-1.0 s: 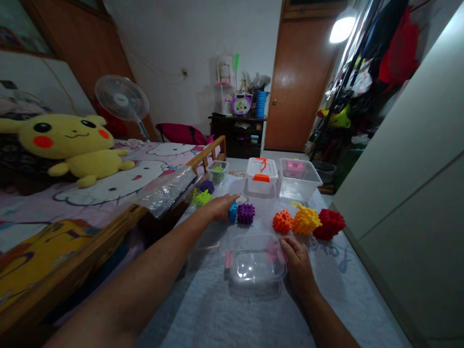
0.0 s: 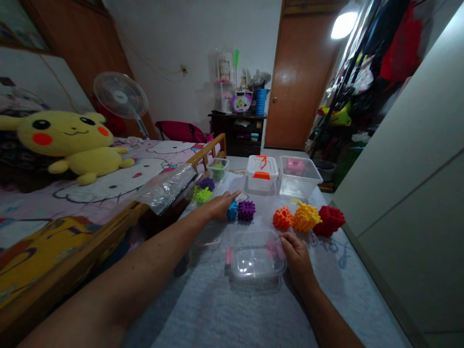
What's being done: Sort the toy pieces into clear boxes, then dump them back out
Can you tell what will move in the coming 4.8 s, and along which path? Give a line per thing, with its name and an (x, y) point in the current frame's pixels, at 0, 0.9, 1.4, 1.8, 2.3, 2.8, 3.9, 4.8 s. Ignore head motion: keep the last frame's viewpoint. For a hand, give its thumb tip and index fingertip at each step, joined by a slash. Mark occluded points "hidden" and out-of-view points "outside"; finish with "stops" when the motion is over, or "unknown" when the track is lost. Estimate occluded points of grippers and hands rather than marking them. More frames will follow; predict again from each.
blue waffle block stack: (232, 207) (230, 206) (229, 205) (228, 204) (274, 254) (271, 255) (265, 258) (264, 259)
left hand: (229, 220)/(241, 191) (229, 224)/(236, 191) (225, 217)/(230, 202) (225, 214)/(229, 200) (274, 276)/(271, 251) (267, 263)/(267, 251) (260, 270)/(259, 256) (253, 258)/(263, 246)

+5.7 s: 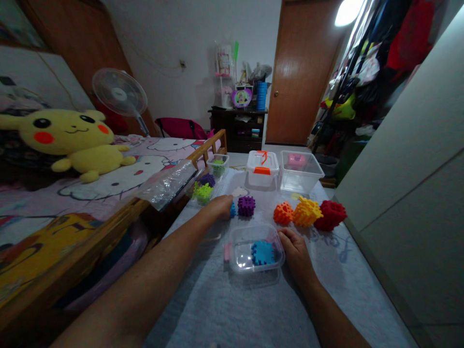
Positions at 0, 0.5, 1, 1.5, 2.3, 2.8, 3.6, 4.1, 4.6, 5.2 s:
blue waffle block stack: (232, 209) (230, 205) (255, 248) hidden hidden hidden (247, 258) (246, 258) (237, 258) (237, 258)
left hand: (228, 218)/(232, 207) (225, 216)/(228, 204) (244, 252)/(251, 242) (246, 253)/(251, 246) (247, 261)/(254, 246) (244, 259)/(255, 246) (243, 260)/(249, 245) (240, 263)/(250, 245) (259, 260)/(267, 239) (259, 258)/(263, 244)
right hand: (278, 232)/(275, 241) (278, 232)/(275, 241) (277, 233)/(276, 242) (277, 234)/(274, 240) (277, 234)/(275, 241) (271, 239)/(270, 234) stops

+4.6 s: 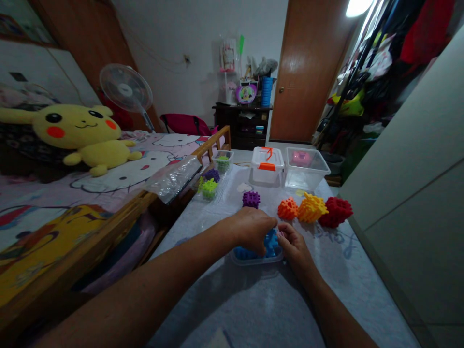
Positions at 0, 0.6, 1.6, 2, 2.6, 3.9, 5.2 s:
small clear lid with pink handle: (213, 225) (213, 225) (212, 236) (211, 235) (204, 221) (255, 242) (253, 242)
left hand: (264, 253)/(271, 233) (264, 252)/(267, 238) (211, 247)/(220, 229) (209, 256)/(223, 217) (205, 234)/(209, 199) (235, 238)/(228, 213) (228, 241)/(228, 226)
right hand: (275, 233)/(274, 232) (276, 233)/(274, 232) (276, 232)/(274, 233) (276, 233)/(274, 233) (281, 229)/(275, 231) (277, 232)/(276, 227) (279, 236)/(280, 217)

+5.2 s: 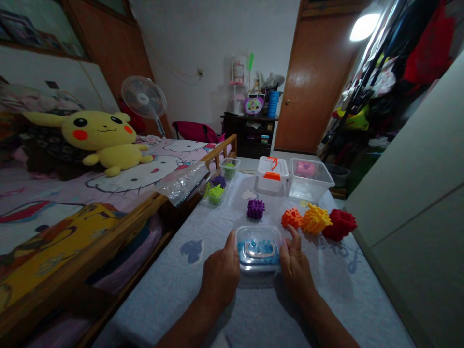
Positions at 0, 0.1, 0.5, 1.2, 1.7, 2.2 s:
blue waffle block stack: (268, 251) (268, 251) (268, 251) (268, 251) (257, 242) (204, 214)
blue waffle block stack: (247, 251) (247, 251) (247, 251) (247, 252) (236, 245) (191, 224)
small clear box with pink latches: (258, 257) (258, 256) (259, 256) (258, 257) (248, 247) (198, 222)
small clear lid with pink handle: (258, 247) (258, 247) (259, 246) (258, 246) (248, 237) (198, 215)
left hand: (233, 246)/(233, 231) (234, 246)/(233, 229) (245, 252)/(233, 229) (247, 284)/(238, 221) (234, 261)/(231, 220) (200, 229)/(181, 209)
right hand: (283, 245)/(285, 226) (283, 245)/(286, 225) (284, 246)/(286, 223) (286, 235)/(282, 227) (283, 239)/(279, 229) (274, 246)/(272, 235)

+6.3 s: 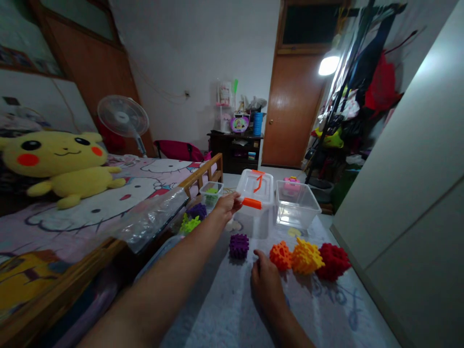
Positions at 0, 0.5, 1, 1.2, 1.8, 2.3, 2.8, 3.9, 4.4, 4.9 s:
clear box with orange latches: (254, 200) (228, 217) outside outside outside outside (250, 347) outside outside outside
clear lid with orange handle: (256, 187) (229, 201) outside outside outside (249, 334) (250, 326) (251, 339) (244, 343) outside
left hand: (237, 189)/(238, 191) (186, 222)/(188, 216) outside (180, 345)/(174, 337) (193, 322)/(191, 305) (202, 311)/(202, 293) (195, 311)/(198, 301) (201, 301)/(214, 287) (200, 306)/(213, 291) (175, 315)/(193, 296)

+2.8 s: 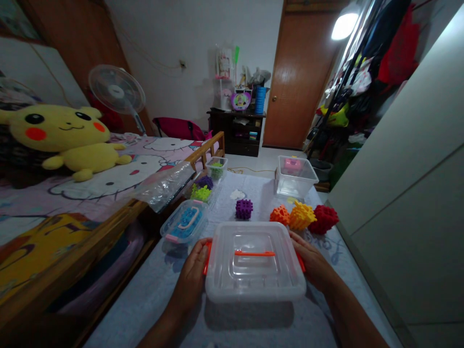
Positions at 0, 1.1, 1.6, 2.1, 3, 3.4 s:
clear box with orange latches: (254, 269) (253, 273) (249, 279) (249, 272) (256, 264) (263, 264)
clear lid with orange handle: (254, 257) (255, 264) (251, 265) (251, 268) (173, 293) (188, 312)
left hand: (212, 246)/(213, 241) (216, 241)/(225, 234) (216, 242)/(225, 236) (198, 245)/(209, 238) (134, 269)/(127, 256) (154, 271)/(151, 256)
right hand: (288, 238)/(277, 237) (300, 336)/(289, 233) (291, 305)/(290, 228) (284, 278)/(283, 226) (285, 241)/(279, 233) (290, 241)/(287, 231)

